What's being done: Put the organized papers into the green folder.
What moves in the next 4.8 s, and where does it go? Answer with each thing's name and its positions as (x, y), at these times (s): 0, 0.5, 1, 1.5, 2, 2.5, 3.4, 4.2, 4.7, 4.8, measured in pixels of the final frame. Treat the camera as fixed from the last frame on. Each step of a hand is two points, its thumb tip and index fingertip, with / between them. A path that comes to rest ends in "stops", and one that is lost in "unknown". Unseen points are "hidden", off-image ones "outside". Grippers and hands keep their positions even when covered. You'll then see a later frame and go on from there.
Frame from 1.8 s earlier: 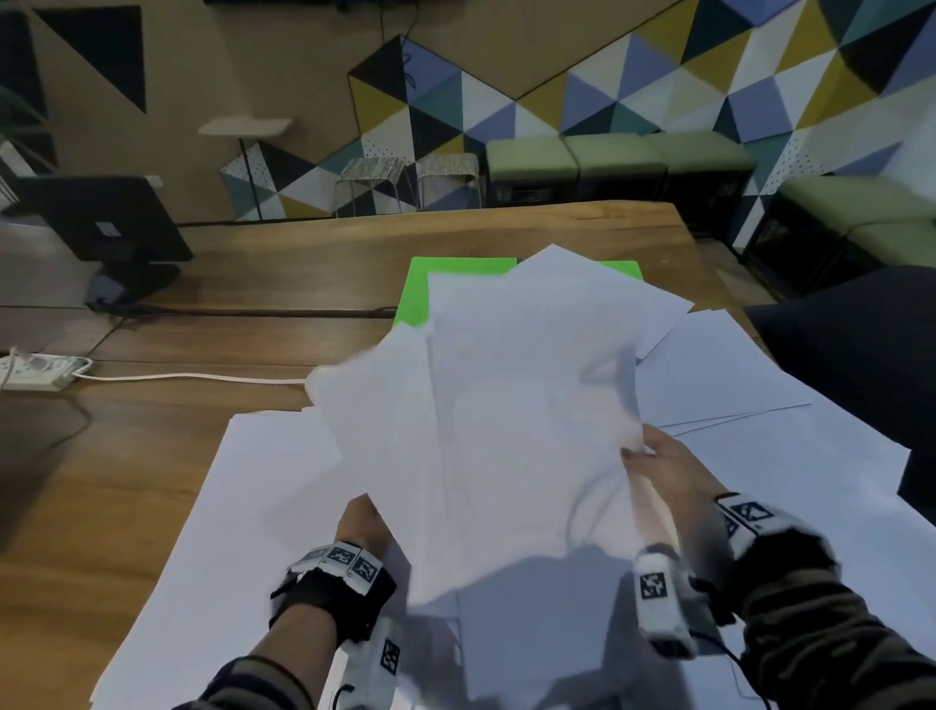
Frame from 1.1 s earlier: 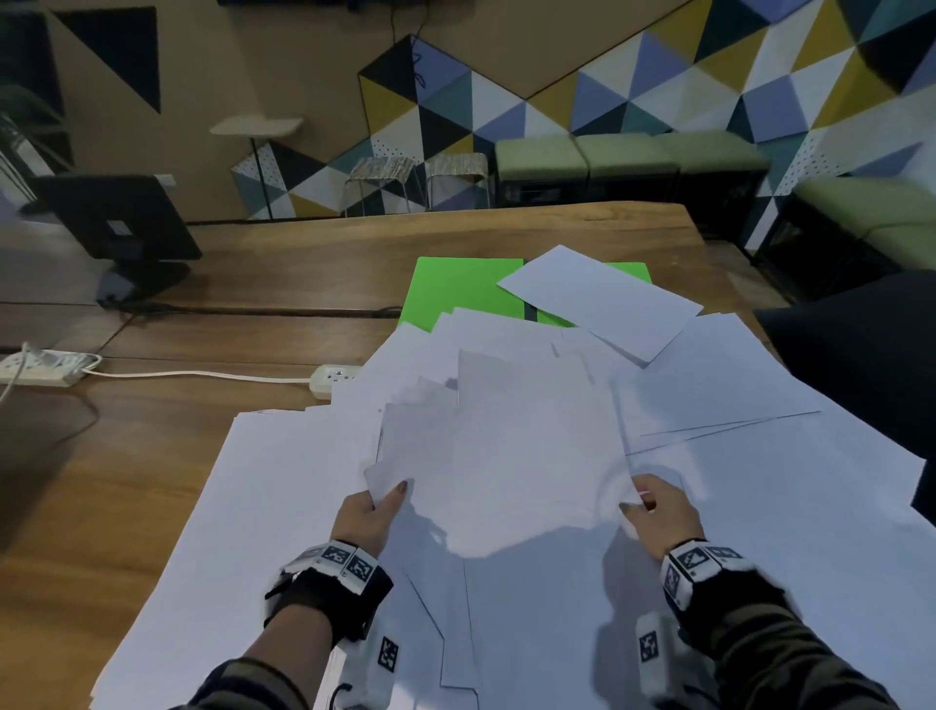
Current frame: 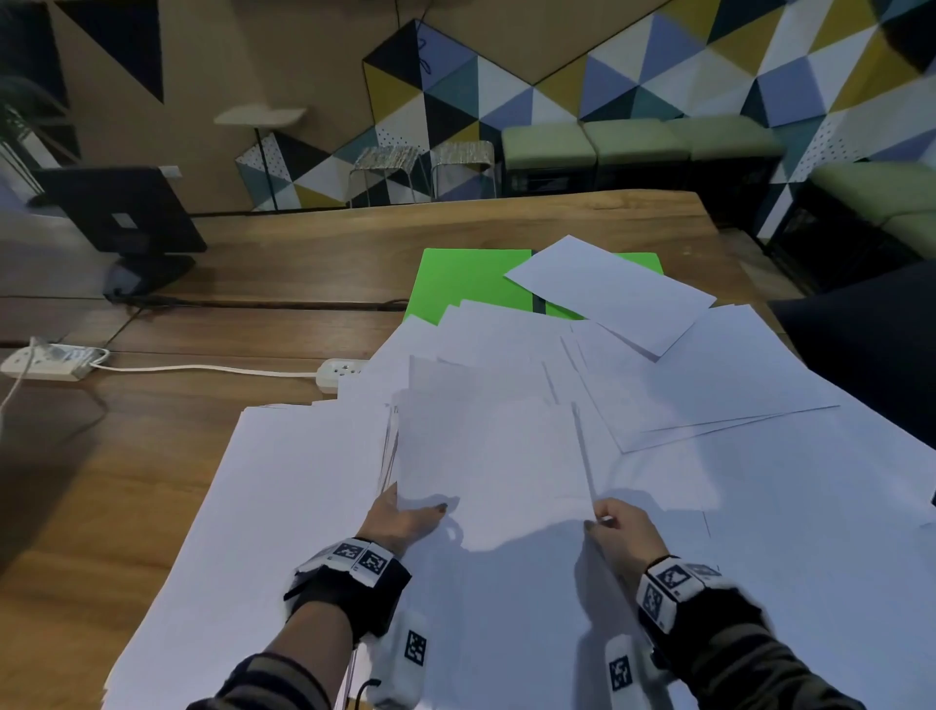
bunch of white paper sheets: (497, 520) (541, 408) (543, 365) (534, 318) (539, 358) (526, 354) (287, 551) (243, 550) stops
left hand: (451, 508)/(443, 494) (460, 428)/(463, 411) (481, 379)/(446, 360) (473, 351)/(427, 321) (476, 350)/(377, 291) (436, 380)/(433, 375) (229, 498)/(183, 455) (462, 555)/(454, 491) (494, 588)/(500, 503) (486, 576)/(499, 500)
right hand: (586, 525)/(588, 531) (588, 440)/(606, 402) (576, 389)/(649, 341) (595, 381)/(616, 363) (598, 364)/(687, 306) (572, 392)/(604, 364) (337, 553)/(369, 525) (570, 567)/(575, 561) (532, 555)/(555, 591) (534, 535)/(571, 575)

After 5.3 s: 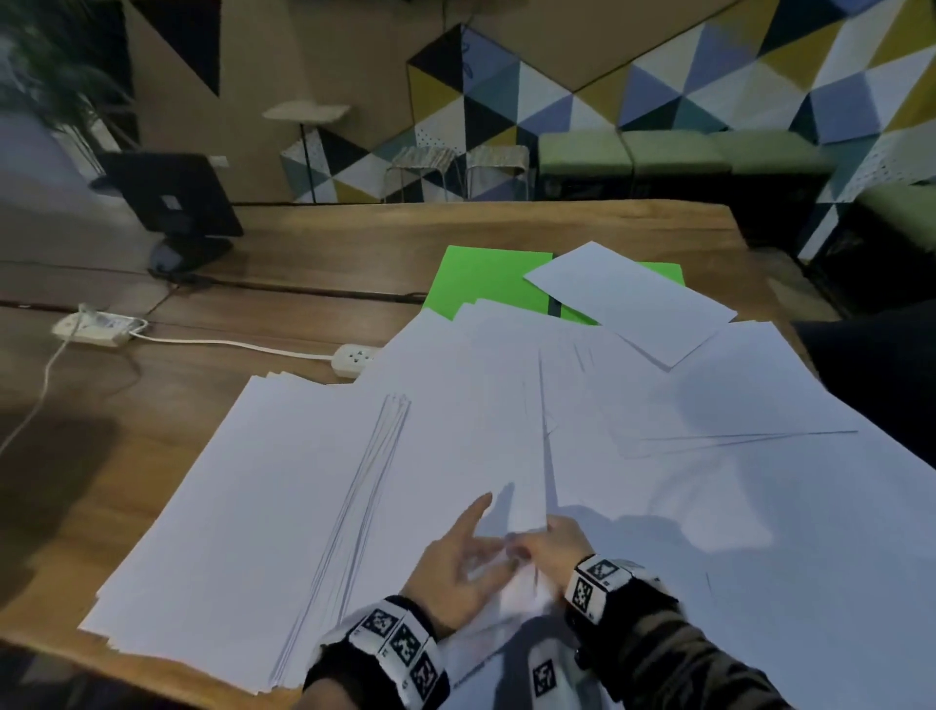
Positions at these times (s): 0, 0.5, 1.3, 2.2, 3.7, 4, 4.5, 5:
gathered bunch of white paper sheets: (490, 476) (551, 462) (554, 481) (632, 449) (569, 509) (570, 529) (614, 489) (582, 511)
left hand: (522, 555)/(491, 486) (441, 629)/(452, 515) (572, 519)/(548, 439) (466, 532)/(416, 480) (539, 497)/(571, 473) (566, 628)/(596, 630) (454, 506)/(462, 443) (438, 455)/(448, 418)
right hand: (504, 542)/(508, 543) (623, 515)/(621, 510) (606, 562)/(600, 555) (677, 526)/(684, 520) (611, 577)/(618, 567) (685, 525)/(645, 544) (692, 567)/(680, 550) (654, 581)/(638, 548)

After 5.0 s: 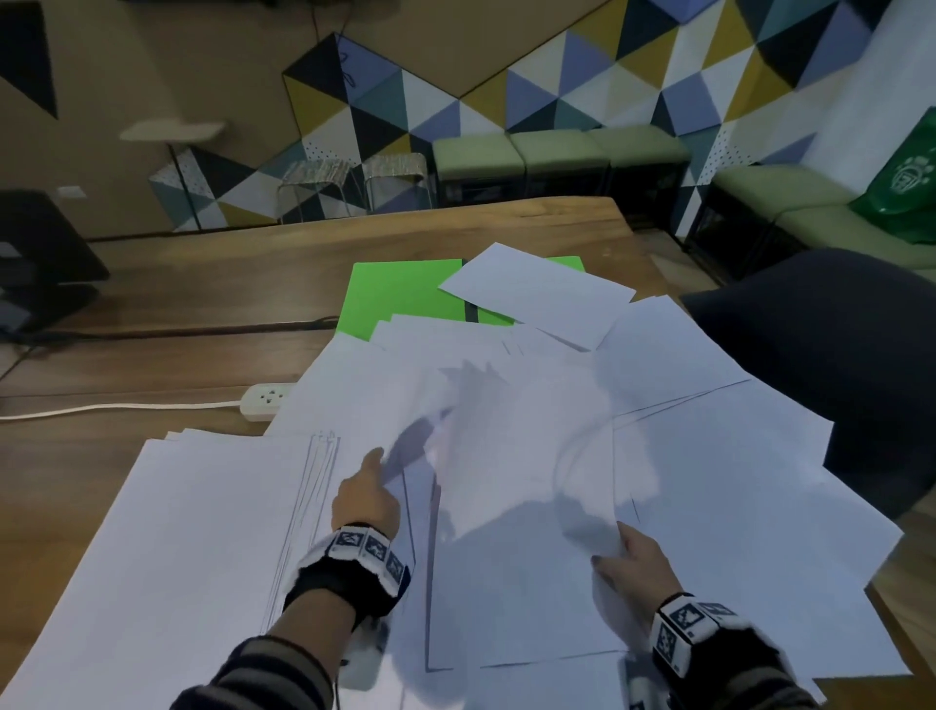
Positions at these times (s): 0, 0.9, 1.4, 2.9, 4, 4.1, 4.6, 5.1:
gathered bunch of white paper sheets: (526, 512) (500, 507) (470, 507) (453, 464) (458, 474) (458, 468) (457, 453) (455, 459)
left hand: (374, 488)/(378, 445) (455, 491)/(396, 460) (392, 515)/(383, 540) (394, 491)/(397, 505) (421, 496)/(407, 501) (412, 493)/(406, 494) (403, 479)/(399, 475) (402, 476)/(398, 470)
right hand: (601, 564)/(582, 536) (563, 529)/(561, 497) (605, 490)/(604, 491) (621, 392)/(622, 386) (538, 415)/(564, 444) (564, 393)/(572, 409) (570, 395)/(592, 399) (680, 419)/(706, 403)

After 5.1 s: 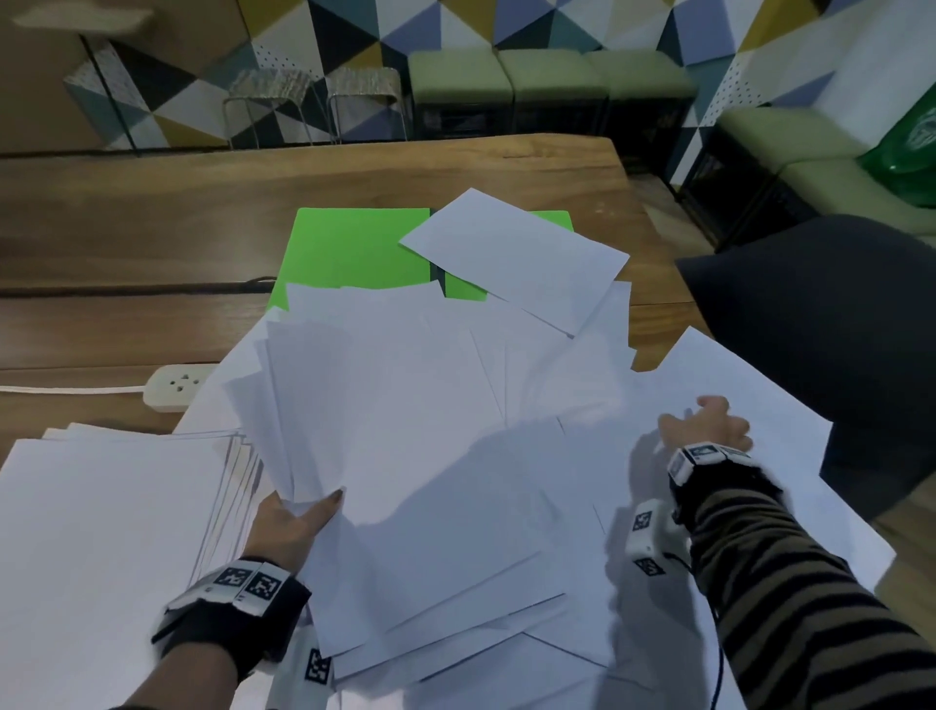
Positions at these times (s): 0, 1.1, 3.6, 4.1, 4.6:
gathered bunch of white paper sheets: (407, 468) (450, 491) (416, 547) (390, 544) (385, 517)
left hand: (341, 491)/(336, 483) (393, 523)/(377, 512) unknown
right hand: (670, 423)/(700, 404) (715, 487)/(784, 431) (520, 621)/(562, 586) (532, 629)/(541, 640) (460, 660)/(490, 706)

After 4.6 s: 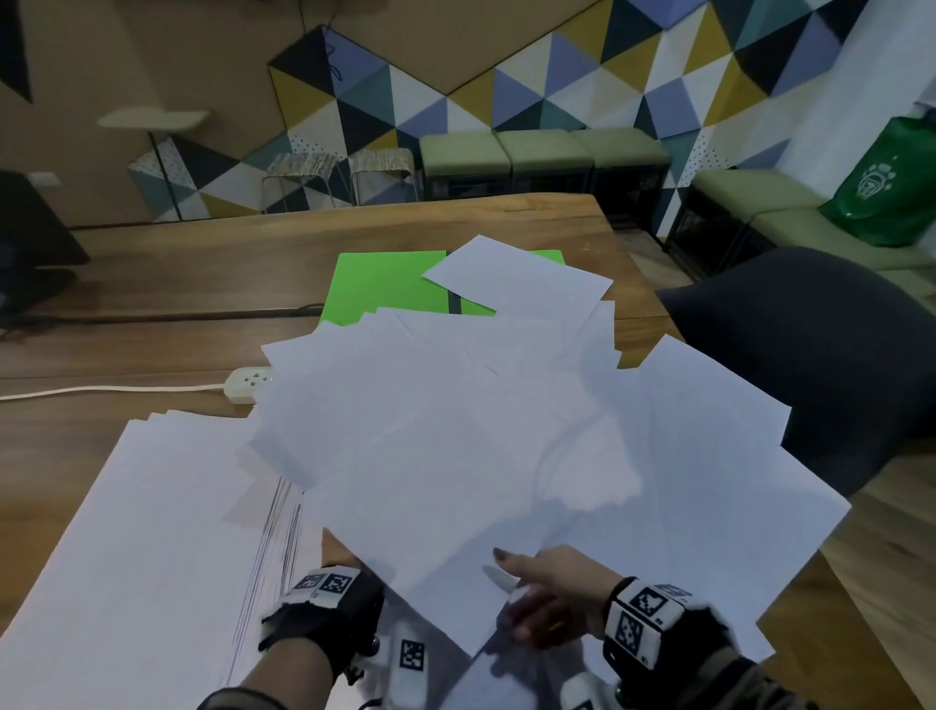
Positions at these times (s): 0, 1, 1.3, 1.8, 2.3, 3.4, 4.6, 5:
gathered bunch of white paper sheets: (424, 461) (468, 501) (453, 505) (446, 496) (478, 330) (478, 321) (415, 299) (454, 271)
left hand: (359, 537)/(319, 523) (378, 522)/(367, 533) (368, 533)/(369, 543) (394, 517)/(391, 512) (413, 422)/(351, 469) (419, 355)/(416, 368) (440, 388)/(445, 381) (386, 364)/(381, 347)
right hand: (488, 552)/(512, 594) (614, 458)/(606, 448) (557, 495)/(582, 477) (521, 501)/(544, 478) (549, 382)/(578, 380) (582, 559)/(617, 487) (481, 300)/(445, 304) (546, 347)/(594, 284)

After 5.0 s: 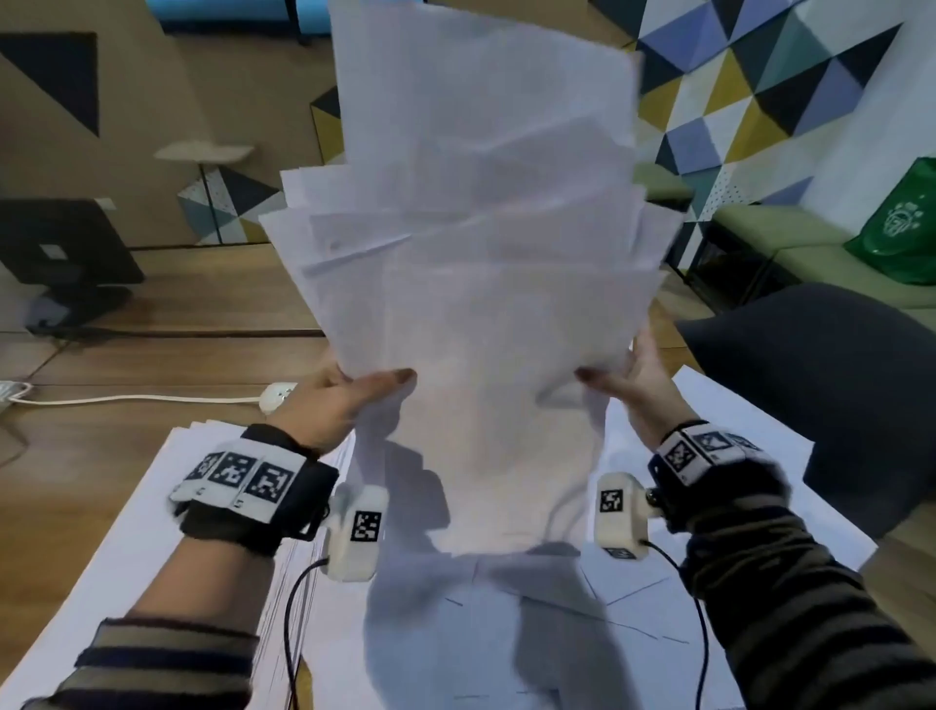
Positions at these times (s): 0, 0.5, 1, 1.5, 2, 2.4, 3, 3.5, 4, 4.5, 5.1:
gathered bunch of white paper sheets: (483, 300) (498, 351) (482, 399) (486, 382) (494, 377) (361, 468) (228, 568) (184, 573) stops
white paper sheet: hidden hidden hidden hidden hidden hidden hidden (448, 463) (448, 463) (448, 463) (479, 490)
left hand: (418, 382)/(414, 366) (429, 378)/(389, 347) (417, 405)/(377, 364) (424, 363)/(365, 326) (418, 397)/(408, 397) (263, 437)/(262, 421) (134, 542)/(113, 522) (338, 536)/(346, 507) (459, 596)/(463, 512) (509, 639)/(467, 524) (461, 512)/(469, 502)
right hand: (565, 372)/(612, 314) (541, 391)/(558, 380) (526, 405)/(578, 361) (530, 387)/(571, 356) (522, 417)/(525, 400) (401, 477)/(399, 453) (275, 575)/(283, 570) (406, 557)/(405, 564) (523, 563)/(519, 559) (530, 570)/(534, 575) (516, 512)/(489, 561)

